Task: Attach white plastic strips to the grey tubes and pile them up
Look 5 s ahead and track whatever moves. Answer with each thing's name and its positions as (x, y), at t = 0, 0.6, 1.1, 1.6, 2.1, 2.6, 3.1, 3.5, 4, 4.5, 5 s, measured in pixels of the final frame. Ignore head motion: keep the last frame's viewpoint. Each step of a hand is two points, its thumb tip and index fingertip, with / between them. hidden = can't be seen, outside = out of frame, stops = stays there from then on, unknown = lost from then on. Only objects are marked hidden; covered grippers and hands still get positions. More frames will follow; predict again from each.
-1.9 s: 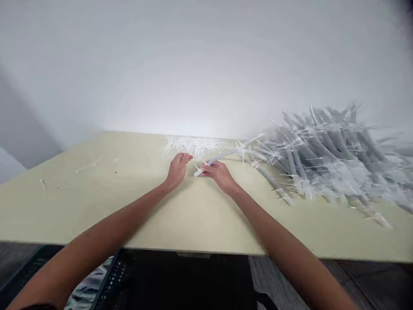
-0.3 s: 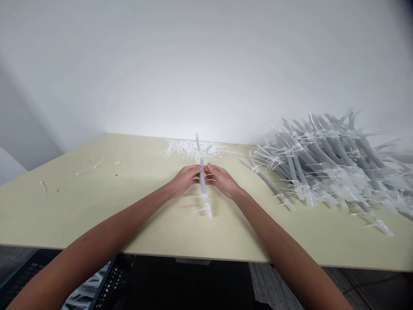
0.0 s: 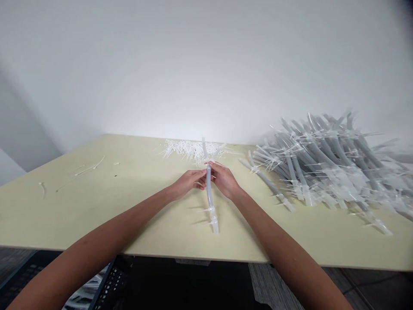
grey Y-shaped tube with white connector: (209, 178) (210, 179) (211, 182) (211, 181) (218, 172) (221, 156) (232, 154) (219, 166) (219, 171) (233, 149) (242, 138)
left hand: (206, 171)/(212, 180) (200, 166)/(200, 175) (202, 170)/(198, 181) (198, 165)/(203, 177) (213, 178)/(214, 187) (227, 157)/(234, 165) (200, 139)/(210, 143) (214, 142)/(215, 151) (213, 151)/(210, 160) (204, 141)/(215, 145) (258, 178)/(266, 138)
right hand: (212, 163)/(208, 167) (211, 165)/(209, 169) (206, 171)/(212, 175) (208, 167)/(205, 172) (222, 156)/(215, 158) (221, 145)/(210, 152) (239, 139)/(232, 141) (221, 156)/(216, 159) (217, 162)/(217, 164) (242, 132)/(234, 135) unknown

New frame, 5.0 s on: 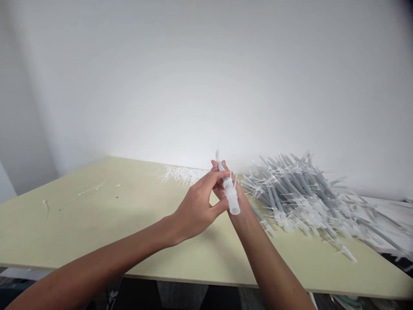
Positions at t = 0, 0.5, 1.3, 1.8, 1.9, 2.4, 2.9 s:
grey Y-shaped tube with white connector: (223, 175) (223, 175) (270, 190) (275, 191) (272, 193) (258, 195) (252, 204)
left hand: (232, 198)/(236, 176) (227, 197)/(233, 174) (164, 221)/(172, 210) (151, 224)/(157, 219) (151, 224)/(158, 219) (151, 222)/(157, 220) (147, 222)/(153, 220)

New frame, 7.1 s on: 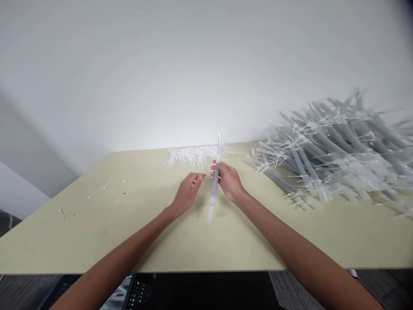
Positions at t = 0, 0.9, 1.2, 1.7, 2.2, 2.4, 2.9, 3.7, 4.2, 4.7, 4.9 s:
grey Y-shaped tube with white connector: (216, 175) (221, 178) (222, 186) (220, 190) (221, 190) (221, 190) (224, 186) (219, 189) (223, 189) stops
white plastic zip tie: hidden (193, 174) (204, 178) (209, 183) (208, 179) (207, 179) (203, 174) (209, 178) (209, 175) (210, 178) (210, 179)
left hand: (202, 180)/(207, 176) (191, 179)/(193, 178) (208, 182)/(208, 182) (214, 189)/(214, 192) (206, 176)/(206, 178) (205, 178)/(203, 179) (192, 170)/(192, 172) (203, 178)/(205, 180) (202, 177)/(205, 179) (207, 180)/(208, 184) (208, 181)/(208, 185)
right hand: (218, 165)/(215, 164) (218, 170)/(217, 168) (216, 169)/(215, 172) (208, 181)/(210, 181) (207, 183)/(208, 178) (208, 183)/(209, 177) (216, 171)/(215, 175) (217, 168)/(214, 175) (214, 172)/(215, 177) (211, 175)/(213, 175) (210, 175)/(213, 175)

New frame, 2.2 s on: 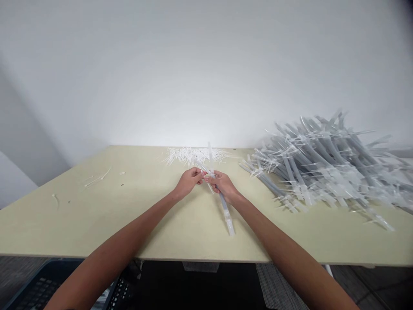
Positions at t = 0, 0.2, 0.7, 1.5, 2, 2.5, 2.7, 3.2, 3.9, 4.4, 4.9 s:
left hand: (205, 173)/(204, 175) (204, 174)/(202, 176) (192, 167)/(192, 169) (202, 174)/(204, 177) (202, 173)/(204, 176) (206, 176)/(206, 180) (207, 177)/(206, 181) (207, 177)/(207, 181) (205, 177)/(204, 180) stops
right hand: (206, 179)/(207, 175) (207, 179)/(208, 175) (215, 169)/(214, 173) (216, 166)/(212, 173) (213, 170)/(213, 174) (210, 172)/(211, 173) (210, 172)/(212, 173) (211, 171)/(213, 173) (211, 171)/(210, 172) (208, 175)/(210, 166) (209, 174)/(210, 167)

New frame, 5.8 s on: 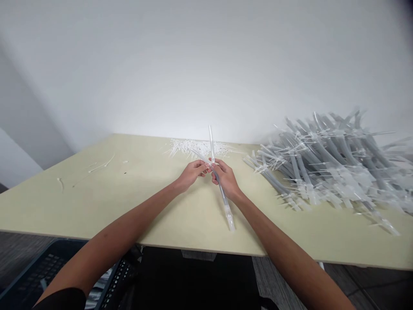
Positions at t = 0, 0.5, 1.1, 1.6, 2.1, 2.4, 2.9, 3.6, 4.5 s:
left hand: (209, 164)/(209, 169) (209, 166)/(210, 178) (210, 166)/(210, 177) (211, 164)/(210, 169) (211, 165)/(210, 170) (211, 164)/(211, 169) (208, 166)/(208, 177) (210, 166)/(212, 177) (210, 165)/(206, 171)
right hand: (214, 164)/(210, 160) (220, 161)/(215, 165) (219, 161)/(216, 169) (216, 162)/(210, 168) (216, 162)/(212, 169) (217, 161)/(213, 169) (217, 162)/(214, 165) (219, 161)/(215, 170) (212, 166)/(207, 170)

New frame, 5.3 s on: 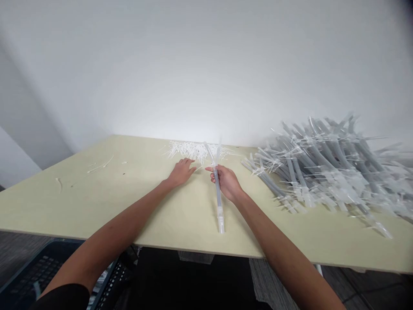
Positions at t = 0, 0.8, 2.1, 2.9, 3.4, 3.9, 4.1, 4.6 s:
white plastic zip tie: hidden (201, 167) (198, 162) (209, 169) stops
left hand: (197, 167)/(197, 163) (196, 175)/(201, 170) (196, 162)/(197, 162) (206, 168)/(208, 170) (208, 169)/(209, 171) stops
right hand: (216, 167)/(212, 168) (217, 168)/(211, 164) (213, 166)/(229, 159) (223, 158)/(212, 164) (221, 158)/(215, 168) (214, 165)/(215, 169) stops

